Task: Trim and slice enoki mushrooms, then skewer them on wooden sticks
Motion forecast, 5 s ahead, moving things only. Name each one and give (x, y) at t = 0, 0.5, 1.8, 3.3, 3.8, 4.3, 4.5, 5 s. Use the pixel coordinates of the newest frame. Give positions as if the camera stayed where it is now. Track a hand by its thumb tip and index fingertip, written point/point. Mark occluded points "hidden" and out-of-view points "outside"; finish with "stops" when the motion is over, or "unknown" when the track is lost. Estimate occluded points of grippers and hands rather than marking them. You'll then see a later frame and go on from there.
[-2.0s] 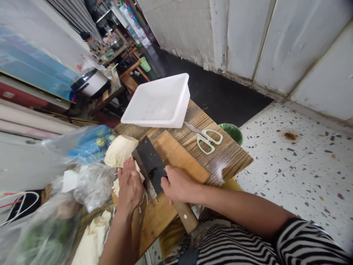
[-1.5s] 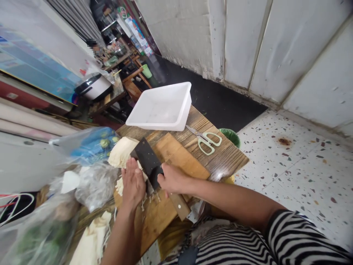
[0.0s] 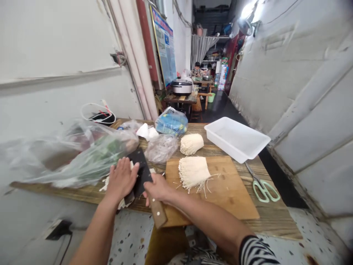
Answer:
cleaver with wooden handle: (143, 179) (199, 171) (230, 181) (223, 178) (234, 177) (226, 179) (222, 175) (218, 177)
right hand: (145, 187)/(144, 186) (205, 183)/(208, 185) (234, 191)/(237, 192) (226, 191)/(227, 190) (237, 188)/(242, 190) (229, 190)/(230, 190) (226, 188)/(224, 188) (221, 189)/(220, 188)

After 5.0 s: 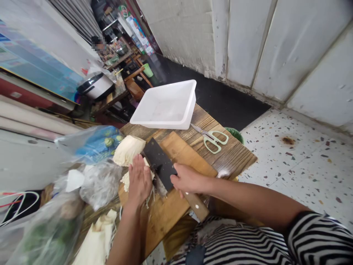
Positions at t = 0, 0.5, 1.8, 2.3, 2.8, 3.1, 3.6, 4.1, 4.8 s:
cleaver with wooden handle: (162, 170) (161, 178) (82, 252) (100, 201) (173, 165) (170, 166) (170, 165) (168, 165) (159, 165)
slice of enoki mushrooms: (129, 178) (128, 178) outside (98, 238) hidden hidden hidden hidden hidden
left hand: (146, 167)/(141, 155) (146, 166)/(142, 154) (82, 235)/(85, 222) (91, 229)/(84, 227) (144, 171)/(136, 160) (148, 168)/(142, 156) stops
right hand: (171, 179)/(171, 178) (167, 187)/(168, 185) (94, 256)/(89, 260) (120, 207)/(124, 206) (182, 171)/(184, 171) (181, 172)/(181, 172) (180, 173)/(182, 171) (179, 172)/(180, 171) (171, 174)/(171, 172)

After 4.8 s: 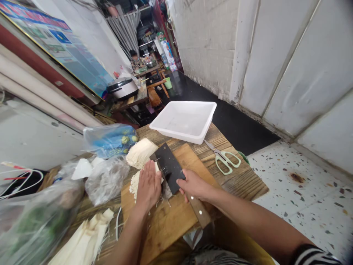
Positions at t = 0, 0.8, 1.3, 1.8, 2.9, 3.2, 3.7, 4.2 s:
cleaver with wooden handle: (172, 174) (160, 179) (78, 199) (74, 244) (182, 175) (182, 175) (182, 176) (179, 174)
slice of enoki mushrooms: (137, 181) (129, 183) outside outside hidden hidden hidden hidden
left hand: (159, 173)/(155, 160) (153, 165)/(149, 154) (61, 177)/(57, 154) (75, 232)/(75, 223) (161, 173)/(156, 160) stops
right hand: (181, 185)/(181, 183) (161, 192)/(171, 189) (79, 221)/(101, 214) (86, 250)/(81, 253) (191, 184)/(193, 183) (192, 185)/(194, 183) (191, 186)/(194, 185) (187, 184)/(190, 184)

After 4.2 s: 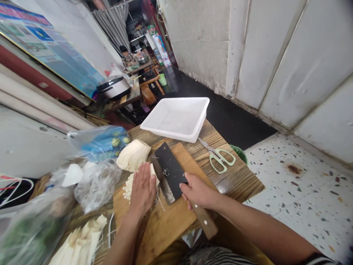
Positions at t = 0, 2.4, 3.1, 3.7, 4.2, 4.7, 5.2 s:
cleaver with wooden handle: (171, 176) hidden (120, 200) (178, 178) (175, 178) stops
slice of enoki mushrooms: (132, 183) outside (78, 255) hidden hidden hidden hidden
left hand: (153, 177)/(149, 163) (56, 239)/(62, 226) (58, 244)/(65, 234) (144, 181)/(137, 167) (153, 174)/(150, 161) stops

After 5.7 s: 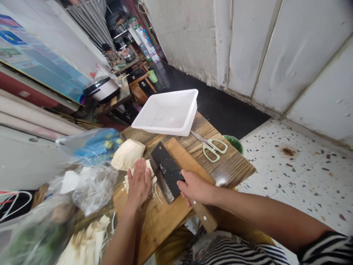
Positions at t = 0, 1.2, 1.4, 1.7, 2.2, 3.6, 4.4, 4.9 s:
cleaver with wooden handle: (168, 175) (138, 178) (113, 179) (46, 206) outside (171, 171) stops
slice of enoki mushrooms: (132, 177) (130, 171) (108, 173) (24, 193) outside hidden hidden hidden
left hand: (147, 170)/(144, 159) (128, 171)/(128, 158) (101, 171)/(103, 153) (22, 192)/(35, 160) (45, 261)/(52, 246) (151, 166)/(144, 158) stops
right hand: (176, 181)/(176, 182) (143, 192)/(146, 189) (119, 200)/(127, 193) (60, 228)/(69, 226) outside (178, 176)/(185, 176) (180, 172)/(183, 174) (182, 173)/(182, 174)

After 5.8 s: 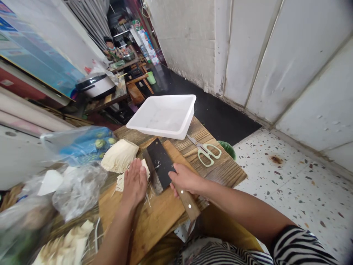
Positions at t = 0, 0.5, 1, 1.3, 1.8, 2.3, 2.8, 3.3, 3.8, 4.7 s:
cleaver with wooden handle: (162, 169) (158, 170) (159, 181) (151, 177) (102, 181) (36, 232) outside (142, 181) (174, 172) (171, 170)
slice of enoki mushrooms: hidden (142, 170) (142, 172) (139, 171) (90, 166) outside outside outside hidden hidden
left hand: (143, 168)/(140, 160) (142, 168)/(139, 160) (141, 168)/(138, 161) (139, 166)/(138, 160) (86, 167)/(93, 147) (19, 216)/(20, 195) outside/(33, 251) (17, 264)/(13, 254) (155, 182)/(142, 163) (151, 176)/(146, 160)
right hand: (171, 177)/(170, 176) (166, 179)/(166, 178) (162, 185)/(162, 185) (153, 187)/(151, 187) (112, 200)/(114, 203) (44, 251)/(53, 248) outside (154, 194)/(159, 197) (183, 180)/(186, 182) (181, 179)/(185, 180)

